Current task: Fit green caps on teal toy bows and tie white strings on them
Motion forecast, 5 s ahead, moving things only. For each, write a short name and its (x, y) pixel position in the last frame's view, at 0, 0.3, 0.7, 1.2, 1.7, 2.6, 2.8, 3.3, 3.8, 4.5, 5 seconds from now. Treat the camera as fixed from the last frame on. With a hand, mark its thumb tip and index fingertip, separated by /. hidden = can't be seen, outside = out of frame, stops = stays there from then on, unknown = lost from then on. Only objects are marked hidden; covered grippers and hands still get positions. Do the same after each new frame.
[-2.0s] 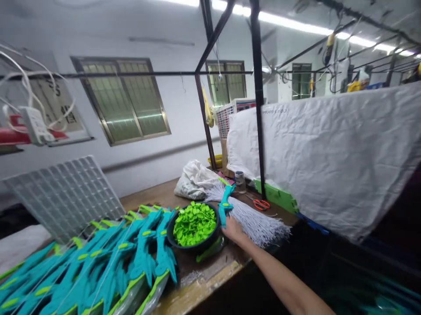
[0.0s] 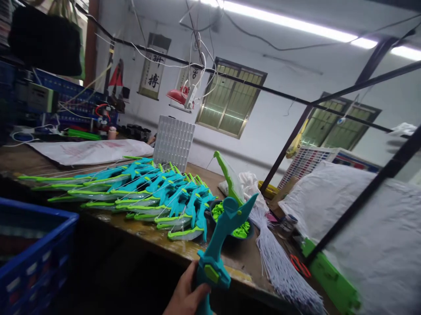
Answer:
teal and green toy bow: (212, 270) (204, 261) (181, 280) (176, 307) outside outside outside outside outside hidden hidden
left hand: (210, 281)/(208, 260) (198, 272)/(195, 253) (173, 289)/(173, 276) outside/(167, 307) outside outside outside outside (151, 293)/(144, 295) unknown

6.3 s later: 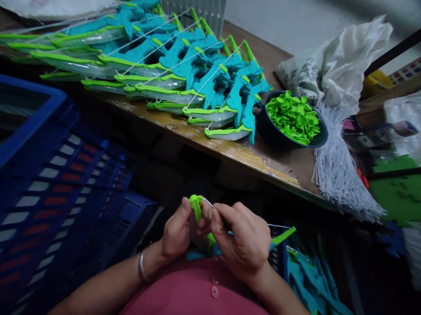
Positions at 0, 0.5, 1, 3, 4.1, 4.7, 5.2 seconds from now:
teal and green toy bow: (214, 249) (207, 251) (265, 249) hidden hidden (227, 224) (230, 223)
white string: (270, 225) (265, 228) (266, 229) hidden hidden (189, 235) (190, 236)
left hand: (189, 196)/(206, 220) (189, 203)/(206, 220) (193, 209)/(207, 218) unknown

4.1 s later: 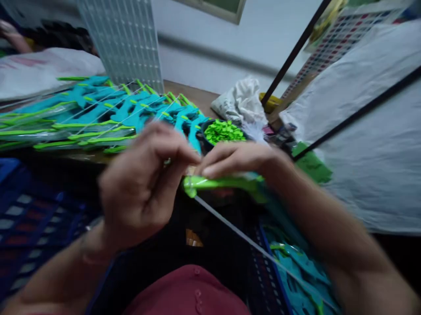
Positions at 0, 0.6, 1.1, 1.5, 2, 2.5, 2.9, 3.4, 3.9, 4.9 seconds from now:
teal and green toy bow: hidden (190, 232) (190, 229) (197, 232) (201, 234) (204, 236) (209, 236) (207, 236) stops
white string: hidden (157, 257) (156, 255) (153, 259) (157, 256) (144, 259) (161, 265) (157, 262) (137, 260) (140, 255)

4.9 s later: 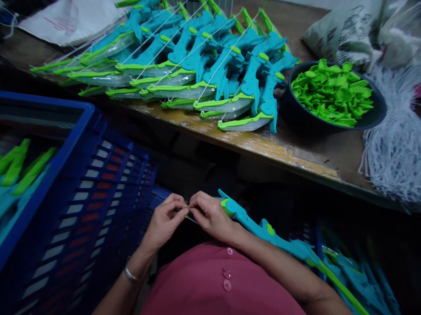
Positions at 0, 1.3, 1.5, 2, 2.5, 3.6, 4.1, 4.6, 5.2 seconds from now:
white string: (193, 221) (193, 214) (192, 213) (195, 216) (198, 217) (198, 220) (195, 217) (225, 238) (199, 220)

